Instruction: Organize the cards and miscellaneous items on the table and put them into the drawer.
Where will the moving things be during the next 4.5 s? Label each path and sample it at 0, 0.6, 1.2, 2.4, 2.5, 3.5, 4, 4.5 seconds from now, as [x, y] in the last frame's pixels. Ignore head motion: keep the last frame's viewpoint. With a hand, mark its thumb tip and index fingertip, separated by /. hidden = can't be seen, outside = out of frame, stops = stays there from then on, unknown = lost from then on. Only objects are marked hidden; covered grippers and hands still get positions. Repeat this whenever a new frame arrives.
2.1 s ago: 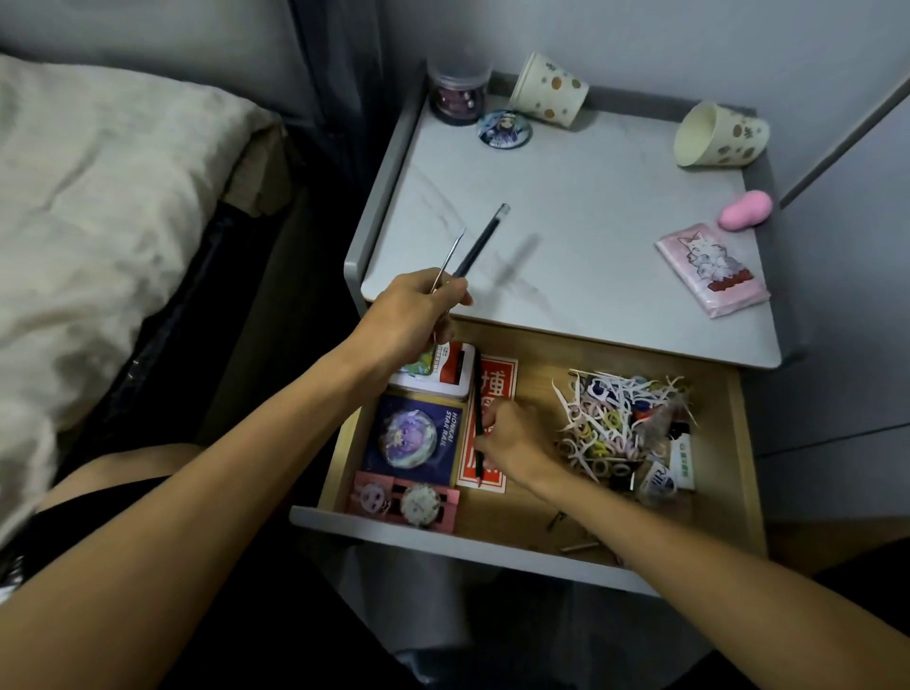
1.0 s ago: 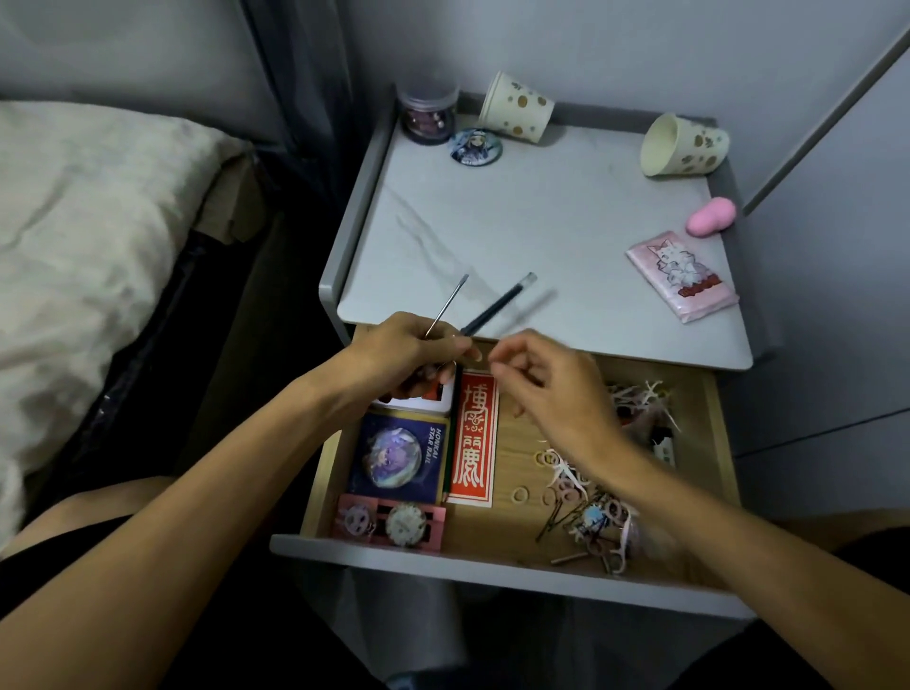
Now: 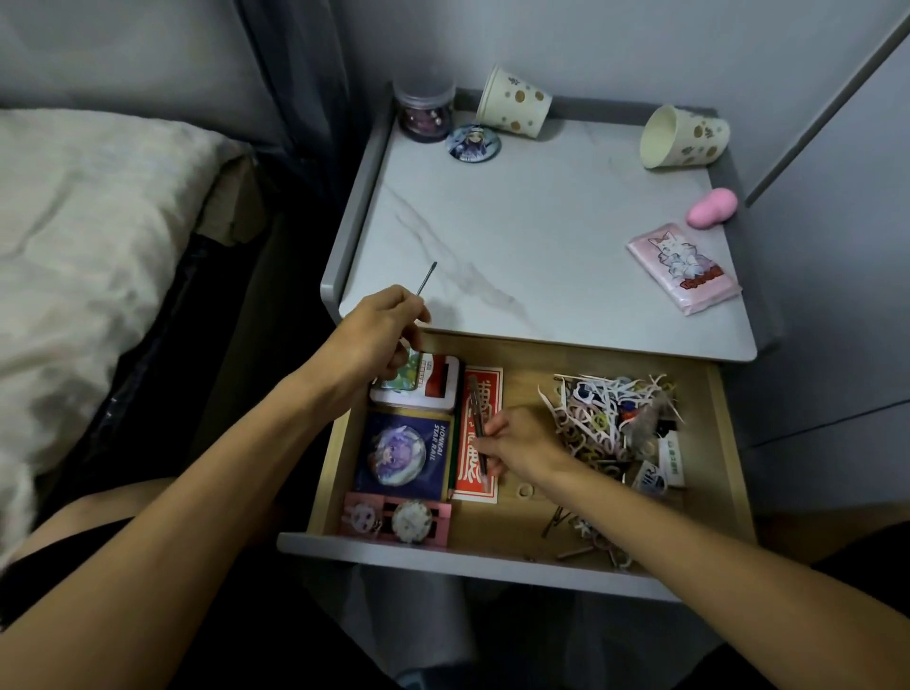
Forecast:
dark pen with clear tip: [479, 431] [461, 402] stops
thin metal pick: [424, 283] [430, 297] [463, 377] hidden hidden hidden hidden hidden
small bunch of floss picks and hair ties: hidden hidden hidden hidden hidden [564, 430] [574, 424] [586, 450]
bunch of floss picks and pink hair ties: [600, 398] [600, 398] [600, 398] [600, 398] [600, 398] [600, 398] [607, 399] [606, 417]
left hand: [417, 300]/[428, 320] [413, 333]/[436, 328] [441, 379]/[441, 373] [403, 369]/[385, 358] [404, 369]/[385, 356] [540, 482]/[546, 428] [588, 503]/[586, 417] [592, 479]/[591, 442]
right hand: [479, 447]/[485, 438] [462, 412]/[462, 425] [485, 409]/[486, 414] [476, 396]/[481, 370] [478, 398]/[481, 370] [645, 451]/[610, 404] [622, 413]/[602, 388] [606, 428]/[588, 387]

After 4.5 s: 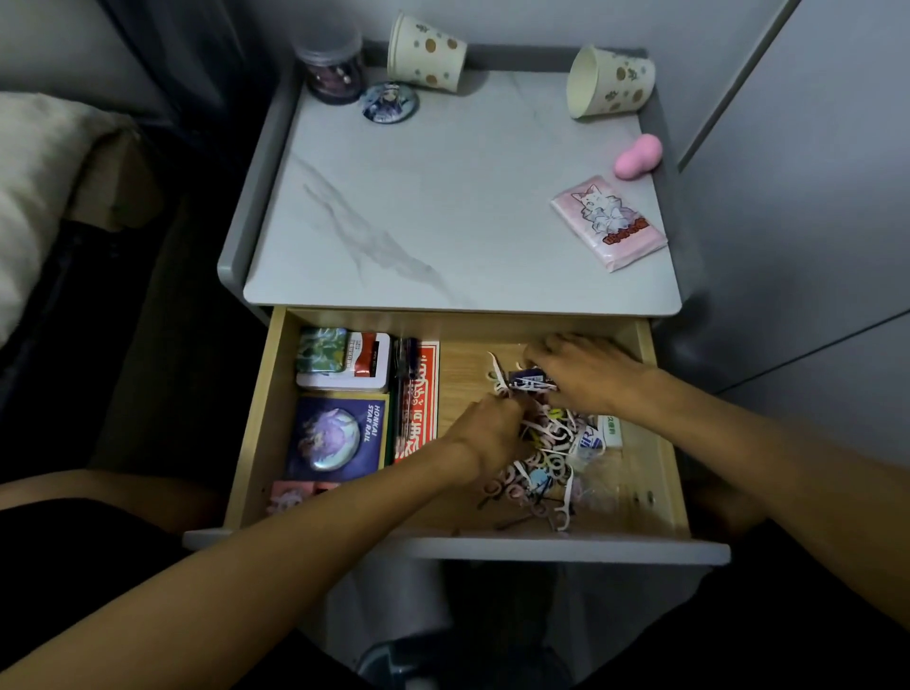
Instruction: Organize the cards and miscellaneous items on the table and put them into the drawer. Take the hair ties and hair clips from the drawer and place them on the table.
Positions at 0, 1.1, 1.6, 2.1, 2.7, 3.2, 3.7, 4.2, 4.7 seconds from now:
blue lighter: [532, 381] [556, 271] [459, 167] [423, 178] stops
small bunch of floss picks and hair ties: [522, 420] [508, 392] [364, 219] [351, 206] stops
bunch of floss picks and pink hair ties: [540, 384] [583, 334] [499, 213] [463, 204] stops
left hand: [529, 448]/[531, 411] [513, 372]/[515, 368] [364, 213]/[359, 210] [343, 175]/[333, 154] [495, 414]/[492, 362] [478, 459]/[526, 358] [530, 448]/[523, 377] [533, 437]/[526, 414] [513, 404]/[510, 396]
right hand: [545, 395]/[527, 355] [539, 302]/[539, 273] [464, 191]/[464, 186] [442, 177]/[445, 141] [568, 456]/[529, 383] [551, 440]/[525, 376] [564, 405]/[551, 369] [575, 383]/[556, 351] [572, 370]/[557, 339]

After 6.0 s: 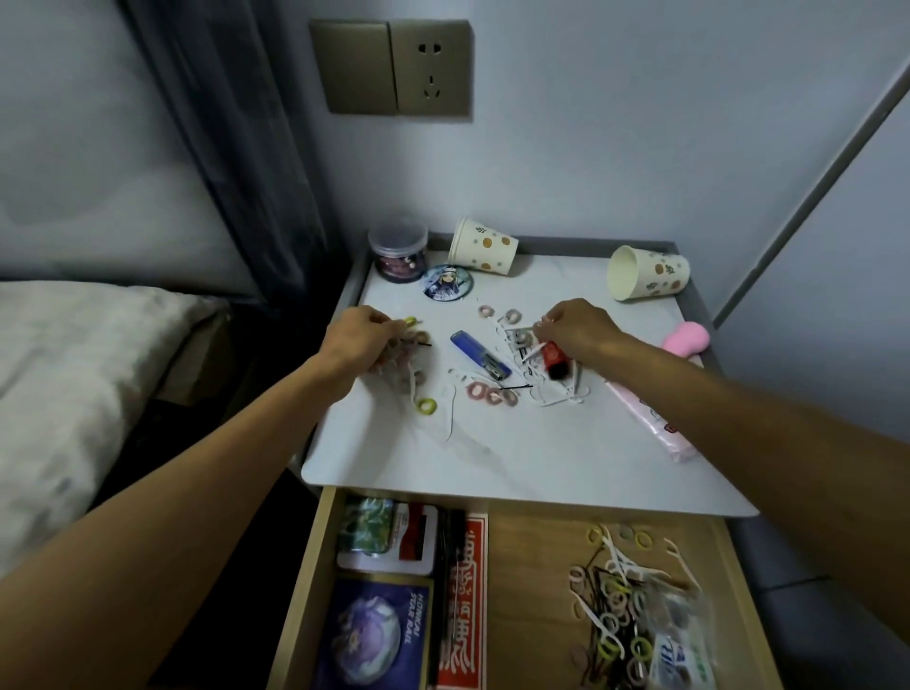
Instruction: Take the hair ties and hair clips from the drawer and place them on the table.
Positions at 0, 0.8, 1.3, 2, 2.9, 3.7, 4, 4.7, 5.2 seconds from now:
blue and pink character keychain: outside outside outside outside [605, 652] [457, 402] [427, 368] [451, 344] [489, 320]
small clear plastic bag: hidden hidden hidden hidden hidden [612, 419] [577, 403] hidden hidden
left hand: [403, 321]/[397, 332] [578, 615]/[578, 543] outside/[607, 584] [586, 638]/[595, 594] [556, 633]/[571, 615] [420, 387]/[429, 382] [391, 359]/[390, 365] [418, 302]/[422, 315] [432, 343]/[438, 346]
right hand: [536, 328]/[544, 338] [666, 686]/[608, 567] [679, 689]/[603, 558] [604, 596]/[608, 526] [646, 572]/[626, 551] [581, 373]/[563, 350] [582, 357]/[580, 336] [506, 351]/[514, 320] [505, 316]/[484, 334]

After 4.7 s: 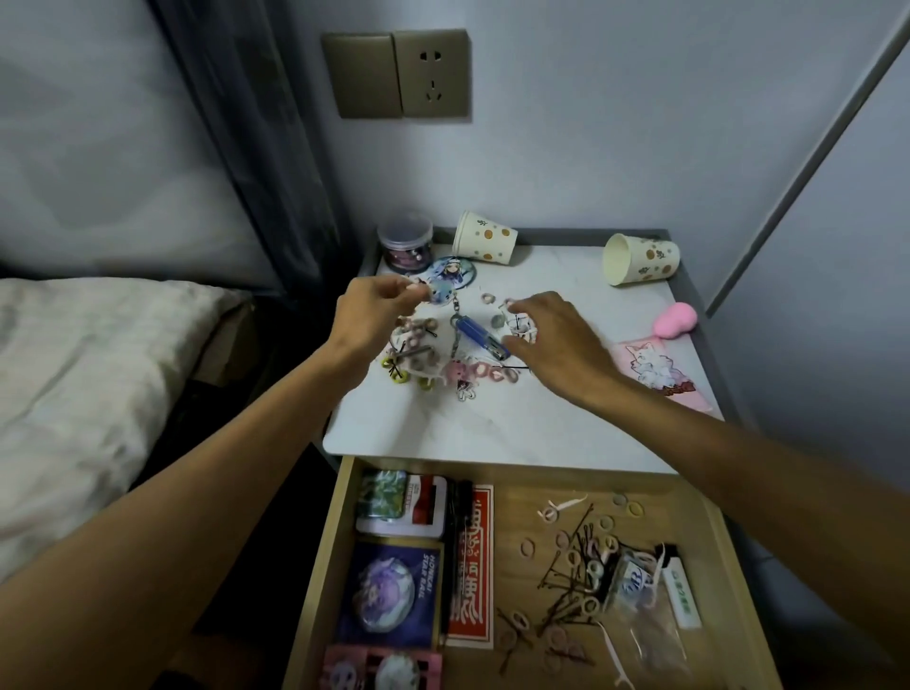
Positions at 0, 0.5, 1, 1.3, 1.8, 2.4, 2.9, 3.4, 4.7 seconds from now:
blue and pink character keychain: [455, 327] [489, 304] [518, 404] [483, 399] [498, 395] stops
eraser with AIR label: [634, 580] [634, 580] [634, 580] [634, 580] [634, 580] [611, 572] [592, 565] [593, 555] [600, 527]
small clear plastic bag: [657, 640] [657, 640] [657, 640] [657, 640] [657, 640] [626, 612] [612, 601] [613, 579] [605, 556]
bunch of black bobby pins and hair ties: [577, 572] [577, 572] [577, 572] [577, 572] [577, 572] [556, 591] [552, 559] [550, 561] [548, 516]
left hand: [424, 288]/[428, 299] [437, 324]/[443, 326] [391, 366]/[400, 366] [386, 371]/[400, 370] [531, 549]/[548, 521] [523, 613]/[570, 564] [597, 672]/[565, 533] [560, 597]/[548, 520] [545, 540]/[548, 533]
right hand: [505, 331]/[513, 304] [502, 298]/[484, 315] [494, 378]/[482, 396] [475, 408]/[464, 405] [610, 617]/[566, 553] [617, 628]/[577, 527] [604, 644]/[568, 503] [601, 599]/[580, 528] [611, 542]/[592, 515]

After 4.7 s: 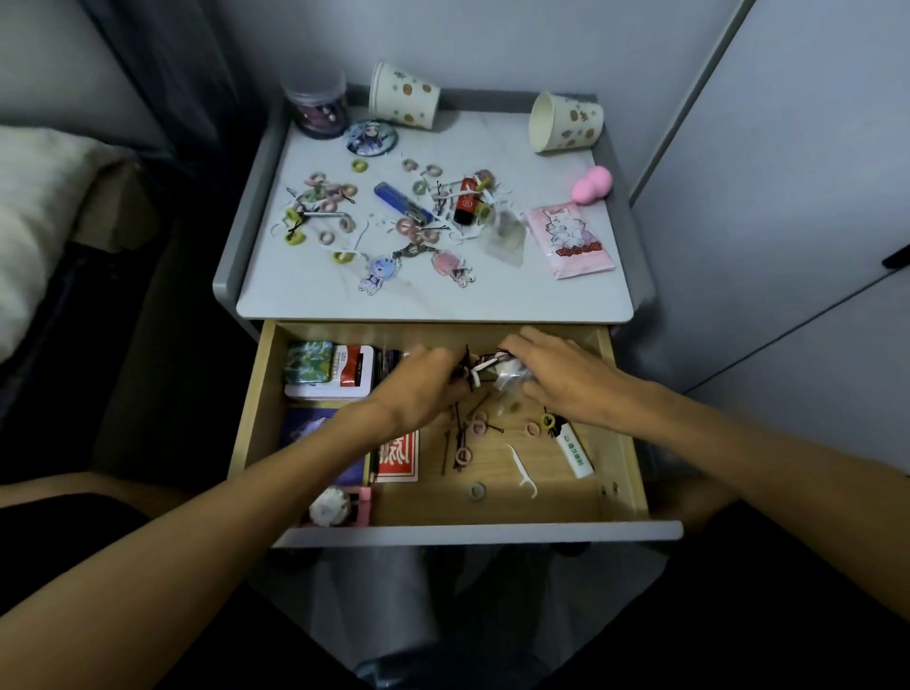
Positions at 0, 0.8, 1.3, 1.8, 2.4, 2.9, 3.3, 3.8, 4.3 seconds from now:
white lighter: [572, 447] [572, 447] [572, 447] [572, 447] [572, 447] [539, 429] [515, 417] stops
eraser with AIR label: [510, 373] [492, 243] stops
small clear plastic bag: [512, 394] hidden hidden hidden [546, 286] stops
bunch of black bobby pins and hair ties: [466, 370] [297, 236] [322, 217] stops
bunch of bobby pins with floss pick: hidden [462, 420] [462, 420] [462, 420] [462, 420] [474, 417] [483, 408] [478, 408] [492, 418]
left hand: [460, 384]/[463, 379] [293, 238]/[288, 241] [320, 208]/[294, 180] [396, 246]/[395, 231] [475, 366]/[476, 350] [450, 479]/[488, 369] [463, 426]/[487, 368] [460, 420]/[493, 361] [480, 446]/[503, 370]
right hand: [517, 381]/[501, 360] [487, 256]/[484, 222] [497, 261]/[494, 203] [542, 294]/[538, 273] [534, 332]/[531, 287] [512, 482]/[541, 387] [498, 425]/[511, 372] [475, 466]/[481, 381] [505, 432]/[518, 394]

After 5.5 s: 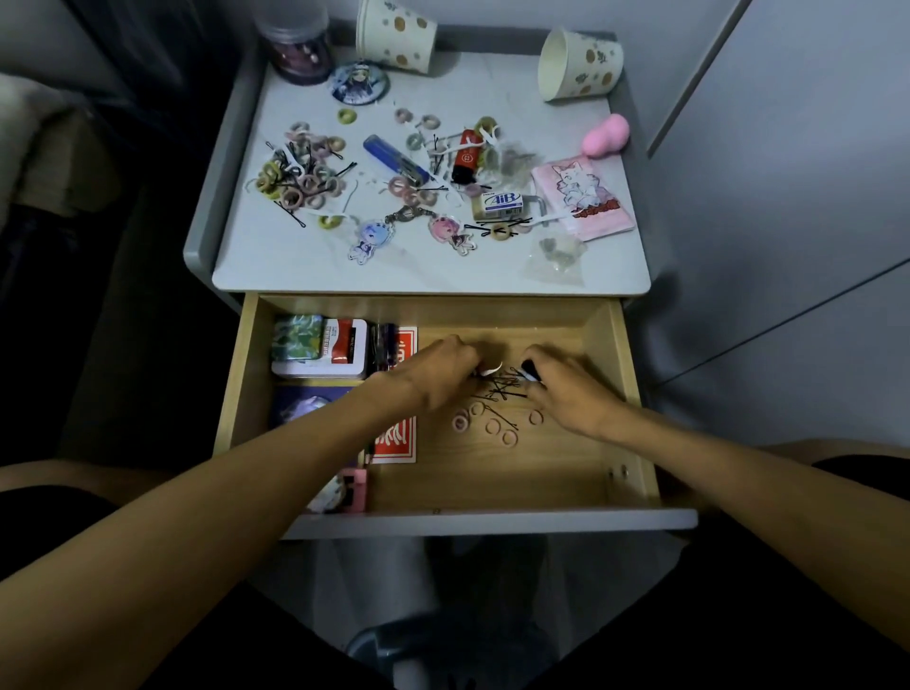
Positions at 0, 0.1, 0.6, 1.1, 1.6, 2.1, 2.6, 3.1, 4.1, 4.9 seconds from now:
white lighter: [530, 371] [534, 363] [498, 236] [418, 107] [405, 134] [415, 138] stops
bunch of bobby pins with floss pick: [483, 373] [483, 365] [396, 257] [287, 197] [307, 188] [280, 212] stops
small cluster of bobby pins and pink hair ties: [498, 410] [498, 410] [498, 410] [498, 410] [498, 410] [498, 410] [494, 405] [504, 394] [496, 391] [492, 390]
left hand: [480, 376]/[483, 367] [475, 373]/[481, 362] [399, 272]/[398, 267] [279, 205]/[275, 207] [288, 176]/[280, 160] [383, 256]/[393, 233] [462, 422]/[512, 351] [472, 388]/[503, 358] [458, 368]/[462, 360] [449, 422]/[482, 353]
right hand: [525, 383]/[521, 374] [526, 372]/[521, 367] [476, 248]/[473, 241] [414, 127]/[417, 135] [419, 149]/[403, 110] [461, 332]/[447, 322] [490, 437]/[511, 383] [499, 418]/[494, 361] [523, 385]/[517, 387] [480, 414]/[495, 374]

